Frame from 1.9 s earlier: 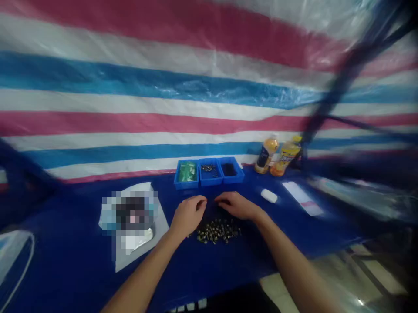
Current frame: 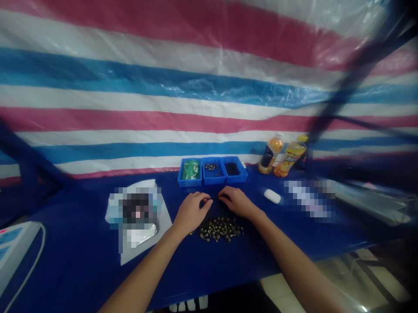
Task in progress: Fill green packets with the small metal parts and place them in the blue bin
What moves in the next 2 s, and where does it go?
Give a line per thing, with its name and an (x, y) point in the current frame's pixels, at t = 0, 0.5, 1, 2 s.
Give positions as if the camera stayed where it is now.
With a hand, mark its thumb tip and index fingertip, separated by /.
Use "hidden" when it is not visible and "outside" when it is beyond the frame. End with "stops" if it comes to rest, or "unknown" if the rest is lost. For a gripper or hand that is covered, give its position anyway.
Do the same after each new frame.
right hand: (220, 199)/(218, 199) (216, 195)/(216, 201) (229, 191)/(234, 200) (217, 201)/(213, 196)

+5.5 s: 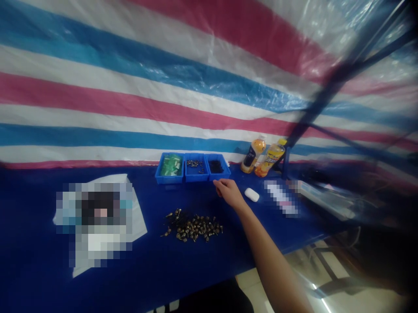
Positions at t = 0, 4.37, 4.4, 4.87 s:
small dark metal part: (214, 183) (210, 198) stops
right hand: (215, 180)/(218, 190) (210, 195)/(216, 202) stops

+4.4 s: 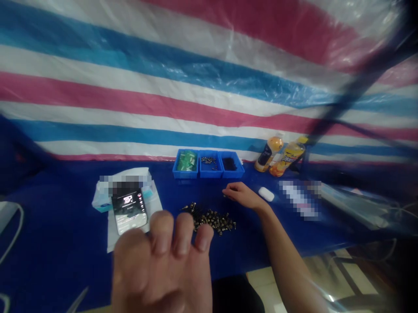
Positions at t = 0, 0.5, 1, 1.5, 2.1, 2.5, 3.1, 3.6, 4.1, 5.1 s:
small dark metal part: (223, 194) (223, 195) (222, 194) (220, 180) hidden hidden hidden hidden hidden hidden
left hand: (174, 292)/(144, 275) (188, 232)/(176, 245) (230, 228)/(214, 230) (199, 184)/(207, 185) (197, 182)/(198, 183) (201, 189)/(205, 188) (205, 192)/(208, 190) stops
right hand: (224, 191)/(230, 198) (223, 192)/(227, 199) (222, 193)/(226, 199) (222, 178)/(221, 173) (215, 197)/(210, 194) (209, 204)/(203, 204) (217, 187)/(216, 185) (227, 175)/(227, 179) (232, 187)/(231, 188) (225, 184)/(223, 179)

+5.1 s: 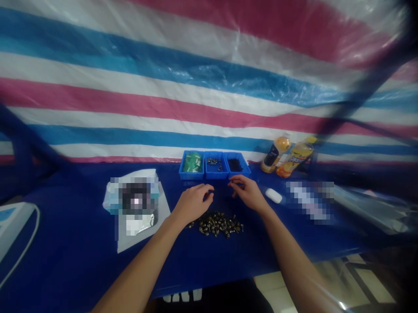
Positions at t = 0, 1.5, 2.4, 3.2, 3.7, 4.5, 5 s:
small dark metal part: hidden (222, 213) (228, 191) (229, 182) (225, 186) (217, 192) (216, 192)
right hand: (231, 184)/(230, 180) (226, 213)/(221, 213) (228, 191)/(227, 192) (231, 183)/(231, 187) (226, 195)/(225, 188) (218, 194)/(219, 191) (220, 196)/(214, 194)

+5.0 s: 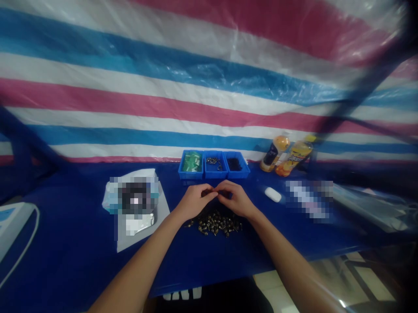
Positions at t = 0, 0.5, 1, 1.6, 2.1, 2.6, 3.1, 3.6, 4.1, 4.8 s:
small dark metal part: hidden hidden hidden hidden hidden hidden hidden hidden (222, 217) (219, 190)
left hand: (217, 193)/(216, 196) (212, 185)/(213, 193) (208, 183)/(208, 188) (207, 184)/(208, 188) (208, 184)/(208, 188) (209, 184)/(209, 188) (209, 184)/(209, 188) (208, 185)/(210, 188) (209, 186)/(209, 189) (221, 192)/(216, 202)
right hand: (219, 196)/(213, 193) (220, 188)/(219, 193) (222, 197)/(221, 194) (231, 214)/(225, 213) (232, 191)/(227, 187) (231, 181)/(236, 190) (239, 182)/(238, 182) (230, 217)/(225, 213) (226, 218)/(221, 218) (220, 192)/(220, 192)

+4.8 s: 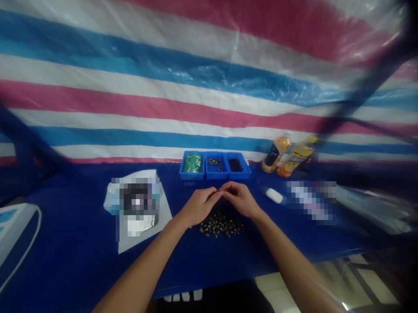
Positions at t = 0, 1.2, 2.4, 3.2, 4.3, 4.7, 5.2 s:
left hand: (222, 193)/(218, 204) (214, 189)/(214, 193) (217, 192)/(217, 195) (220, 194)/(219, 196) (214, 192)/(215, 193) (214, 192)/(215, 193) (220, 196)/(220, 200)
right hand: (221, 193)/(221, 193) (228, 207)/(219, 206) (224, 198)/(221, 200) (222, 189)/(226, 200) (222, 206)/(219, 199) (224, 201)/(221, 199) (223, 195)/(219, 194)

